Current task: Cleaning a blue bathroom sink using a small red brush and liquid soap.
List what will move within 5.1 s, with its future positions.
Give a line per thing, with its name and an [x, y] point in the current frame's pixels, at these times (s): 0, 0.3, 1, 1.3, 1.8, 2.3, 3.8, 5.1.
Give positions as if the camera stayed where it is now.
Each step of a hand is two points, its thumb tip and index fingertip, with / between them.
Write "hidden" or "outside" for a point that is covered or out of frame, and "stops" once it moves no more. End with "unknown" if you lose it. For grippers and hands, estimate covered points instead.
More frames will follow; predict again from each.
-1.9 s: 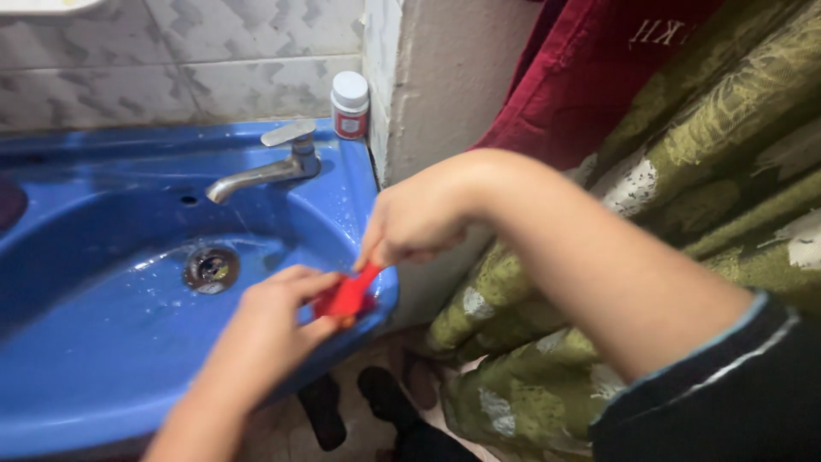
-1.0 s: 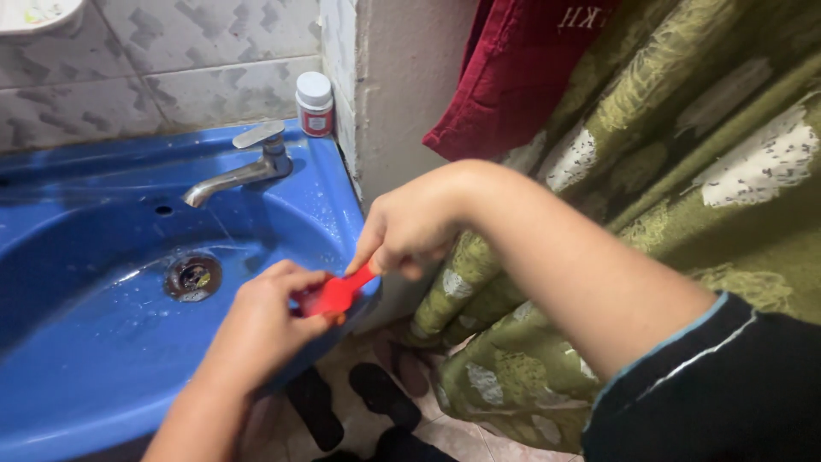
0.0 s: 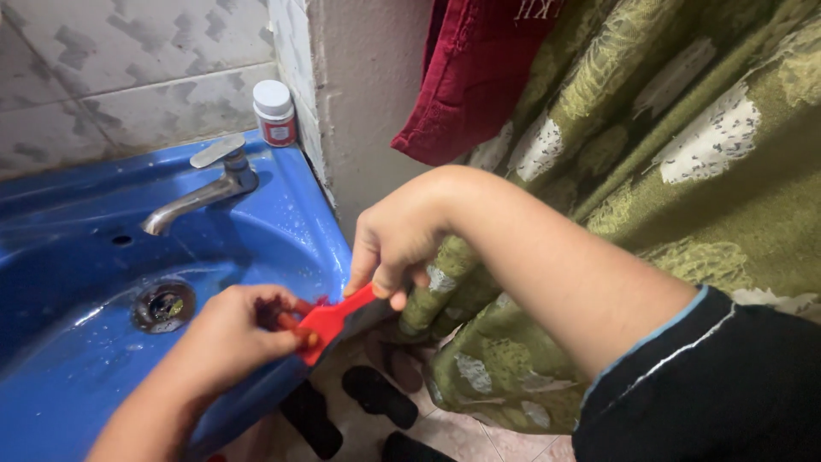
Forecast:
small red scrub brush: [340, 312] [313, 341] [280, 352] [227, 399] [152, 447] outside outside [125, 405]
left hand: [310, 337]/[303, 318] [282, 362]/[273, 346] [189, 345]/[208, 334] [137, 382]/[159, 359] [62, 425]/[87, 393] outside outside outside
right hand: [382, 298]/[352, 302] [364, 324]/[325, 327] [328, 339]/[284, 342] [284, 378]/[240, 393] [213, 418]/[163, 439] [169, 454]/outside outside [150, 402]/[157, 400]

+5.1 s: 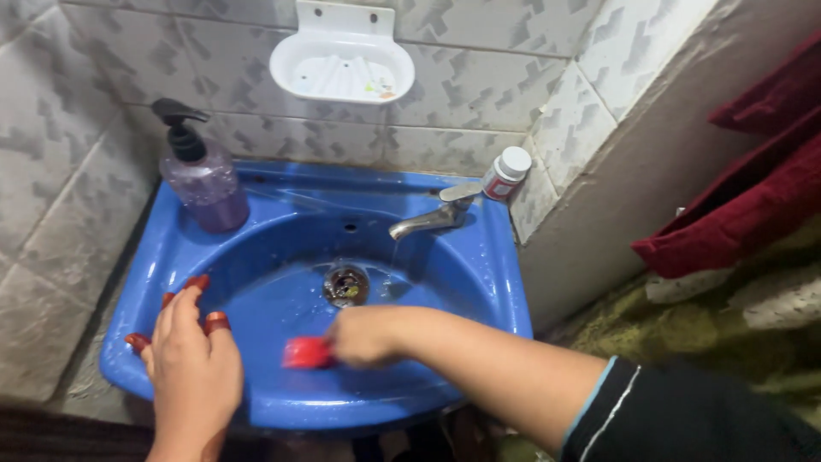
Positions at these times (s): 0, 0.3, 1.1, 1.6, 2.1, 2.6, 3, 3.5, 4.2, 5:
small red scrub brush: [321, 350] [345, 351] [402, 352] [373, 366] [385, 366] [406, 374] [357, 369] [298, 353] [273, 337] [308, 355]
left hand: [217, 318]/[198, 283] [235, 314]/[222, 279] [280, 313]/[272, 279] [271, 309]/[263, 276] [280, 310]/[274, 278] [283, 307]/[279, 274] [280, 305]/[277, 272] [243, 319]/[238, 284] [167, 317]/[175, 292] [149, 323]/[165, 305]
right hand: [341, 357]/[337, 357] [381, 365]/[382, 348] [397, 360]/[403, 371] [367, 354]/[402, 353] [399, 359]/[387, 371] [413, 364]/[425, 375] [382, 363]/[344, 373] [311, 351]/[296, 358] [296, 329]/[274, 330] [337, 332]/[315, 353]

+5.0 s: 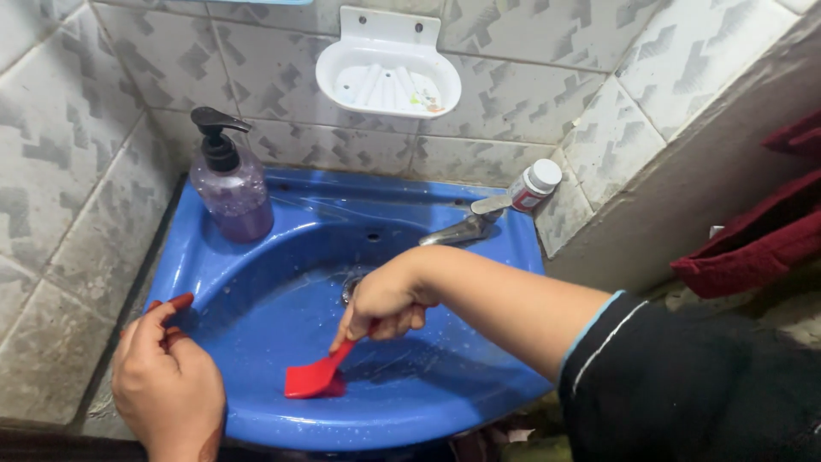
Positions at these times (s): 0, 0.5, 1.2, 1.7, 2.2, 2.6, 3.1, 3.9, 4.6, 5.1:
small red scrub brush: [330, 364] [304, 359] [306, 360] [329, 360] [313, 359] [251, 345] [345, 284] [234, 313] [261, 294] [240, 339]
right hand: [361, 341]/[335, 362] [334, 348]/[303, 359] [334, 339]/[309, 356] [349, 345]/[322, 357] [342, 352]/[312, 352] [274, 359]/[254, 342] [375, 299]/[349, 283] [283, 329]/[291, 327] [304, 315]/[308, 310] [257, 358]/[267, 353]

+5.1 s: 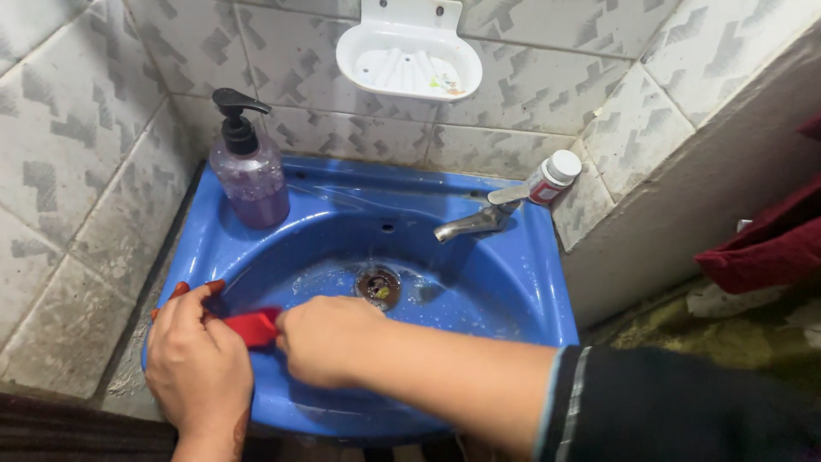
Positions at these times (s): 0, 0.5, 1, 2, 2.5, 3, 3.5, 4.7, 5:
small red scrub brush: [267, 325] [292, 337] [322, 327] [386, 376] [419, 339] [420, 317] [459, 324] [486, 294] [483, 281]
left hand: [204, 310]/[214, 292] [205, 311]/[218, 294] [216, 311]/[225, 295] [354, 308]/[360, 338] [415, 344]/[391, 344] [416, 332]/[400, 329] [450, 327]/[433, 330] [489, 308]/[465, 295] [484, 289]/[460, 283]
right hand: [284, 344]/[292, 339] [320, 336]/[298, 325] [340, 334]/[346, 340] [365, 371]/[366, 382] [483, 273]/[485, 281] [525, 278]/[516, 282] [537, 268]/[524, 277] [581, 249]/[576, 237] [579, 248]/[575, 235]

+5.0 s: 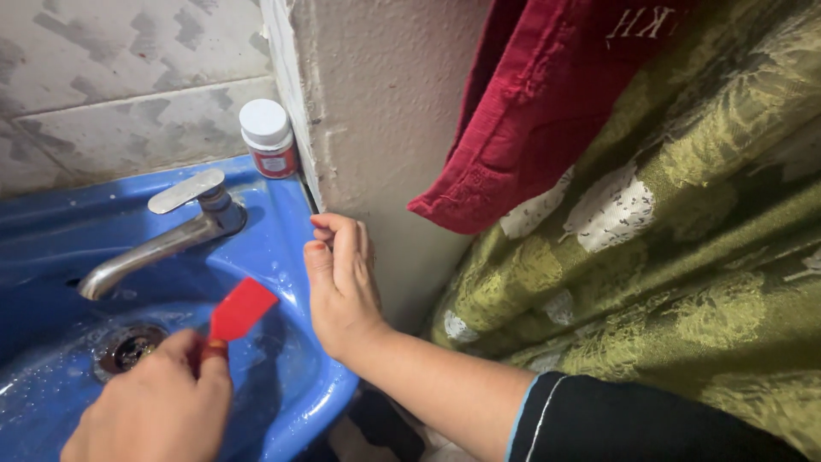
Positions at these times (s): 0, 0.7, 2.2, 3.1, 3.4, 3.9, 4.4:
small red scrub brush: [227, 326] [250, 246] [273, 257] [104, 293] [108, 262] [128, 209] [102, 233]
left hand: [216, 346]/[199, 341] [249, 261]/[231, 269] [277, 276]/[259, 304] [117, 321]/[107, 332] [86, 322]/[86, 321] [95, 216]/[110, 205] [71, 253]/[90, 240]
right hand: [313, 244]/[318, 221] [310, 242]/[316, 220] [300, 254]/[312, 231] [248, 293]/[259, 256] [240, 306]/[249, 259] [222, 308]/[229, 263] [211, 292]/[220, 247]

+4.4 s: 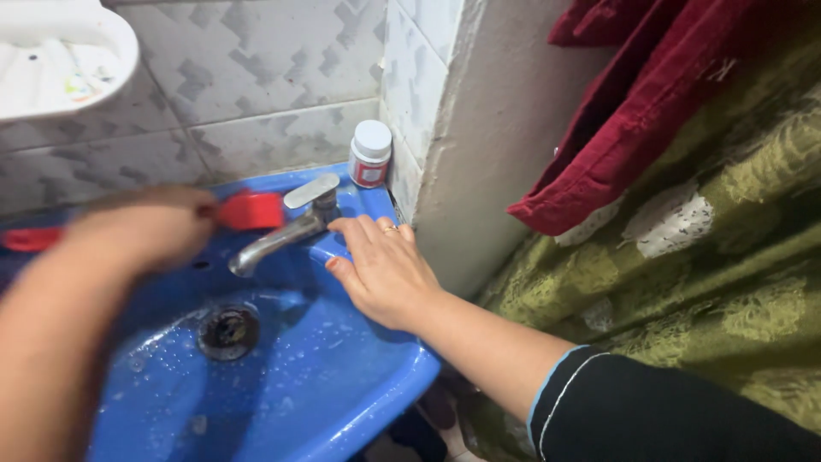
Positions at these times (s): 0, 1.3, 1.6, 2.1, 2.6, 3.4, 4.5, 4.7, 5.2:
small red scrub brush: [228, 212] [179, 223] [232, 215] [213, 238] [222, 241] [249, 200] [317, 189] [275, 214] [299, 237]
left hand: [209, 226]/[216, 217] [153, 237]/[162, 220] [208, 224]/[219, 218] [187, 240]/[193, 242] [183, 251]/[186, 254] [227, 197]/[222, 217] [282, 199]/[273, 197] [247, 218]/[242, 230] [266, 249]/[262, 261]
right hand: [331, 262]/[335, 227] [282, 216]/[267, 172] [299, 209]/[273, 163] [330, 209]/[277, 167] [338, 202]/[283, 160] [344, 197]/[304, 134] [378, 219]/[349, 165] [370, 230]/[338, 178] [332, 231]/[327, 204]

